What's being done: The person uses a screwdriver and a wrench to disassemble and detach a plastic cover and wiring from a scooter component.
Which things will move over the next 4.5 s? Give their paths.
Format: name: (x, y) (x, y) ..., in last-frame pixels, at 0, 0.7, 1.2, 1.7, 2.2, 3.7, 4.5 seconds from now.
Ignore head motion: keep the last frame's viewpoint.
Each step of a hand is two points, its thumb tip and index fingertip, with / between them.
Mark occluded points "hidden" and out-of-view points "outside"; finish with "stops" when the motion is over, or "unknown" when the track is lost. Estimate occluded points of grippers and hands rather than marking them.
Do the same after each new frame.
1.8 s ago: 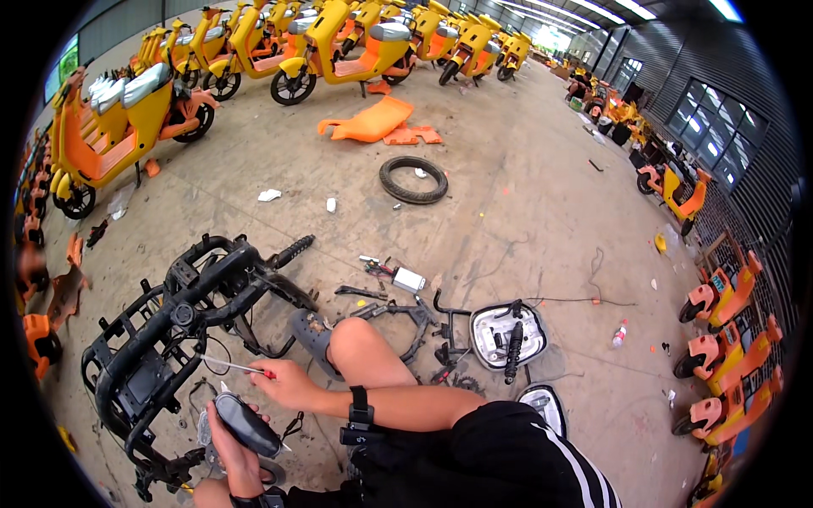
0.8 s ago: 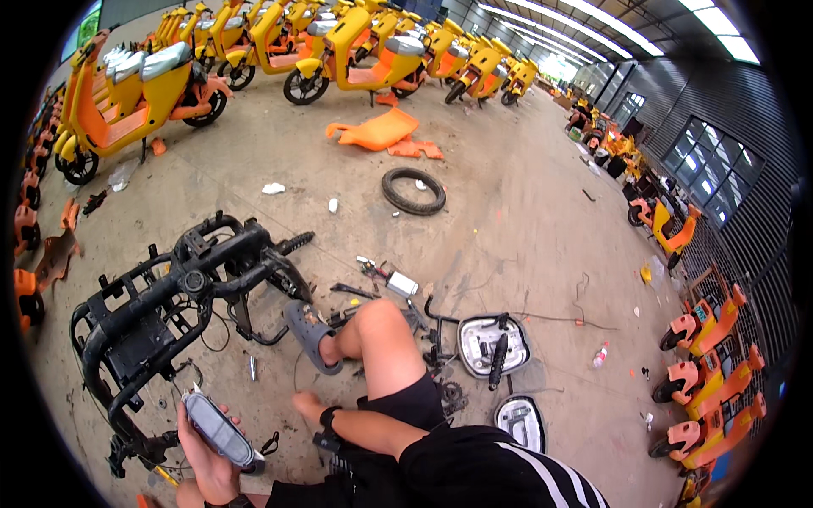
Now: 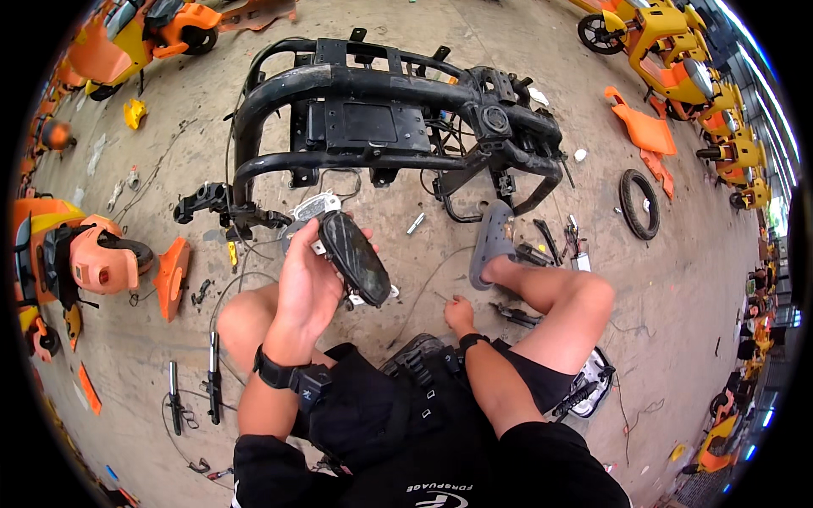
black oval scooter display unit: (354, 259) (345, 262) (340, 263) (340, 262) (338, 257) (425, 273) (423, 277)
red-handled screwdriver: (443, 300) (389, 325) (394, 325) (392, 318) (428, 287) (477, 274) (471, 274)
left hand: (313, 221)/(350, 216) (301, 223)/(344, 220) (296, 225)/(339, 222) (300, 225)/(337, 222) (303, 226)/(330, 222) (396, 226)/(429, 224) (399, 228)/(432, 233)
right hand: (450, 300)/(451, 297) (389, 324)/(390, 337) (392, 325)/(395, 340) (393, 317)/(394, 330) (434, 288)/(425, 299) (498, 280)/(496, 301) (492, 278)/(490, 299)

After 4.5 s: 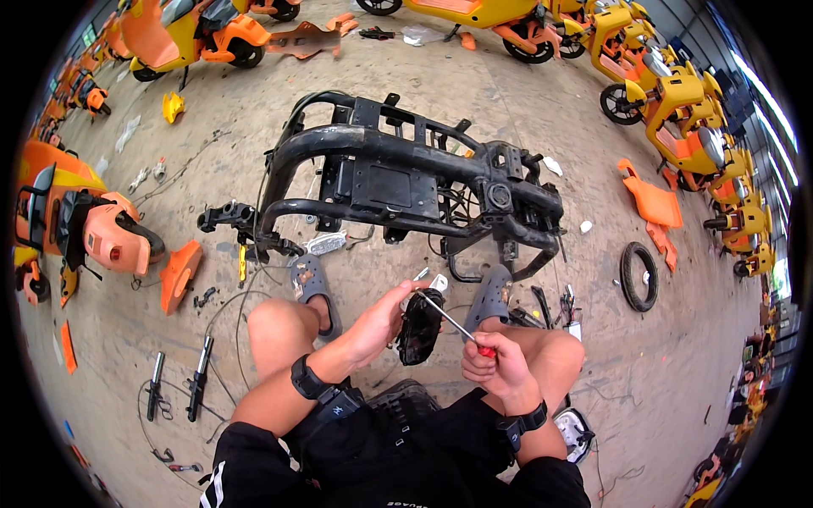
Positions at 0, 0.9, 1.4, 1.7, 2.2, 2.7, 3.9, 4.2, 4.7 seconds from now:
black oval scooter display unit: (419, 326) (418, 325) (422, 338) (424, 340) (425, 342) (423, 343) (422, 341) (420, 341) (425, 325)
red-handled screwdriver: (462, 330) (471, 327) (466, 306) (450, 308) (467, 317) (471, 312) (471, 313) (475, 307) (480, 304)
left hand: (405, 281)/(433, 289) (408, 286)/(431, 293) (415, 301)/(434, 308) (426, 309)/(443, 312) (428, 309)/(446, 312) (433, 312)/(449, 315) (437, 320)/(445, 317) (439, 320)/(446, 315) (428, 298)/(441, 299)
right hand: (481, 336)/(475, 354) (487, 335)/(472, 349) (448, 322)/(453, 308) (439, 322)/(450, 309) (450, 325)/(446, 313) (445, 325)/(445, 314) (446, 330)/(447, 320) (447, 328)/(448, 320) (464, 324)/(458, 317)

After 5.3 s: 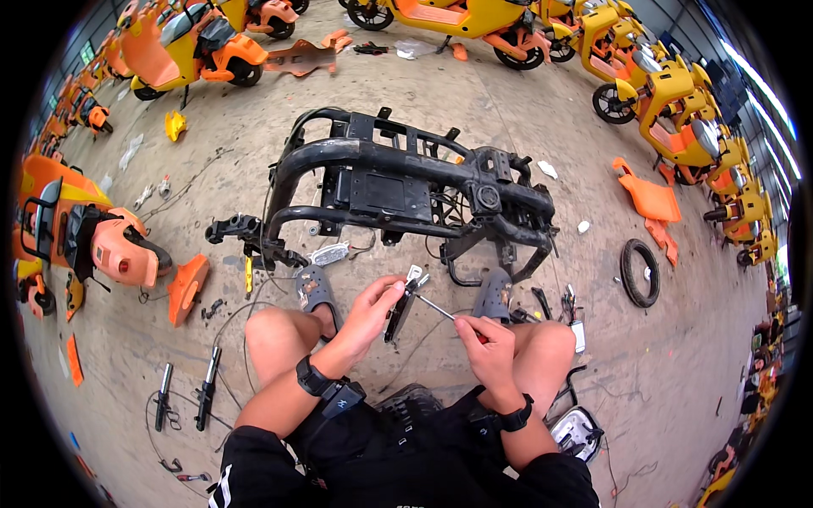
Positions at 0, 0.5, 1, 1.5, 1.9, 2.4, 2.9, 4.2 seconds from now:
red-handled screwdriver: (447, 314) (449, 314) (451, 316) (461, 307) (467, 312) (468, 311) (466, 307) (463, 306)
right hand: (460, 323)/(459, 319) (460, 324)/(460, 320) (460, 325)/(462, 320) (496, 312)/(496, 292) (502, 315)/(495, 295) stops

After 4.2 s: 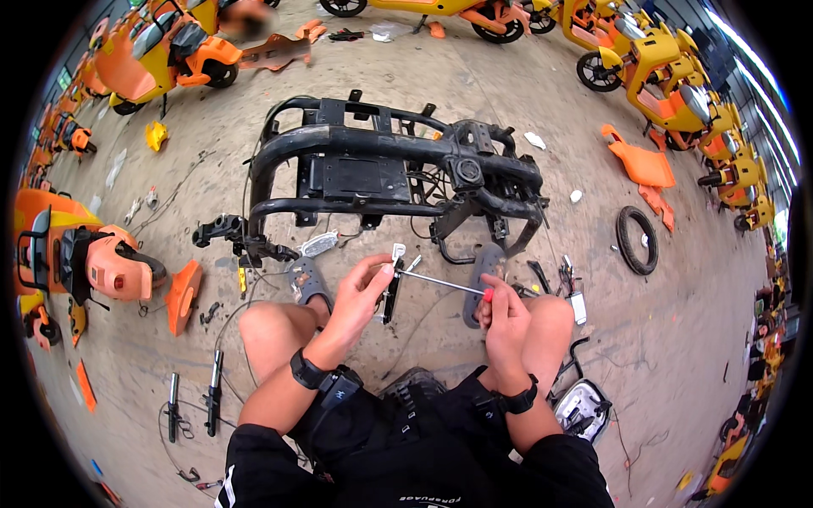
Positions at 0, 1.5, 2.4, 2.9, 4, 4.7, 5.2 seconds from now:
black oval scooter display unit: (391, 291) (397, 292) (389, 294) (396, 297) (402, 290) (368, 291) (360, 295)
red-handled screwdriver: (453, 286) (453, 287) (445, 291) (451, 288) (498, 264) (427, 299) (425, 328)
left hand: (389, 268)/(393, 260) (392, 268)/(396, 262) (382, 271)/(387, 265) (391, 269)/(394, 264) (401, 254)/(406, 258) (357, 248)/(373, 254) (348, 253)/(364, 256)
right hand: (496, 290)/(487, 272) (489, 299)/(484, 276) (478, 299)/(475, 284) (487, 292)/(471, 292) (520, 282)/(504, 277) (427, 297)/(428, 299) (424, 327)/(427, 326)

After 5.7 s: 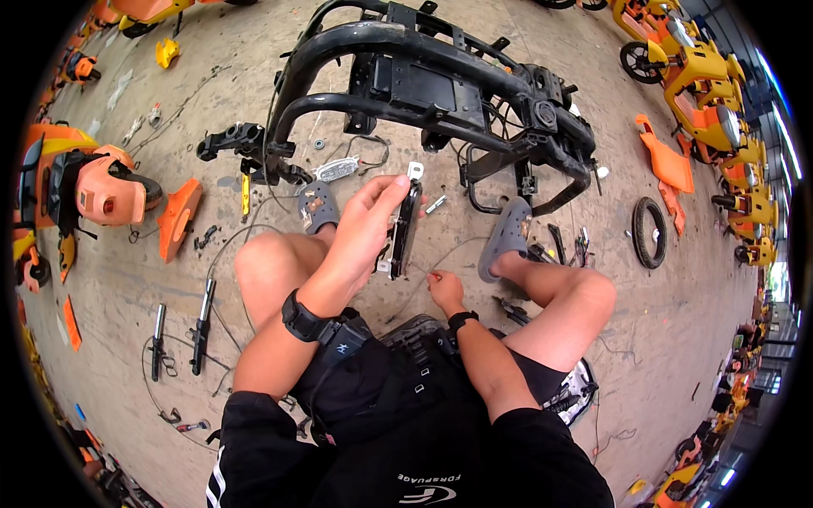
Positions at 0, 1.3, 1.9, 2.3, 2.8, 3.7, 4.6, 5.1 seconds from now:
black oval scooter display unit: (404, 227) (404, 223) (432, 232) (430, 237) (428, 238) (433, 228) (460, 224) (465, 228)
red-handled screwdriver: (432, 276) (502, 233) (512, 244) (505, 244) (501, 244) (496, 243) (515, 238) (521, 239)
left hand: (401, 177)/(414, 185) (370, 175)/(402, 186) (416, 170)/(447, 193) (414, 174)/(446, 197) (413, 175)/(443, 198) (431, 189)/(442, 188) (461, 239)/(462, 199) (462, 239)/(461, 199)
right hand: (429, 275)/(432, 273) (540, 245)/(522, 245) (547, 265)/(531, 257) (540, 266)/(527, 257) (534, 268)/(524, 257) (531, 269)/(520, 258) (564, 252)/(546, 238) (563, 255)/(551, 237)

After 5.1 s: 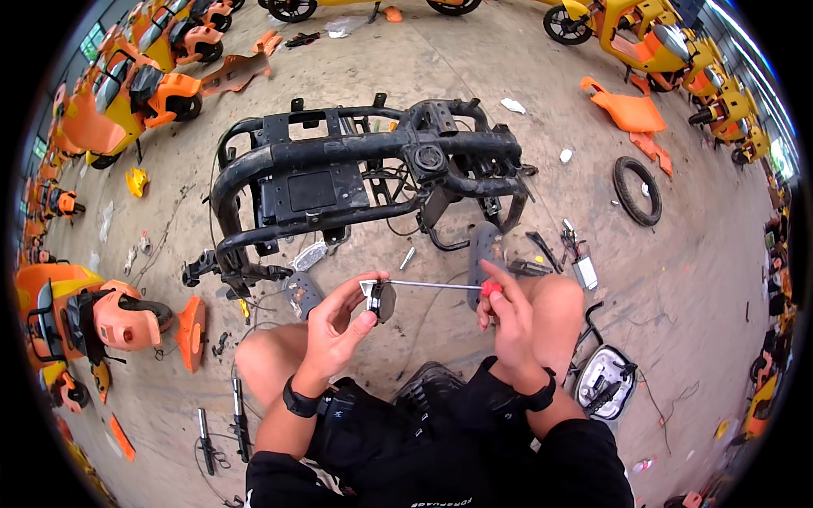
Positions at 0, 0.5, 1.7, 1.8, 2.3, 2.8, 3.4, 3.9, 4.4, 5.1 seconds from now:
red-handled screwdriver: (451, 286) (451, 292) (449, 288) (452, 285) (443, 293) (449, 297) (436, 297) (436, 297) (449, 298) (438, 299)
right hand: (499, 286)/(485, 271) (497, 283)/(479, 281) (498, 288)/(485, 269) (500, 287)/(489, 265) (490, 295)/(477, 279) (496, 294)/(488, 271) (478, 295)/(461, 289) (479, 296)/(466, 283) (482, 300)/(475, 273) (473, 306)/(476, 271)

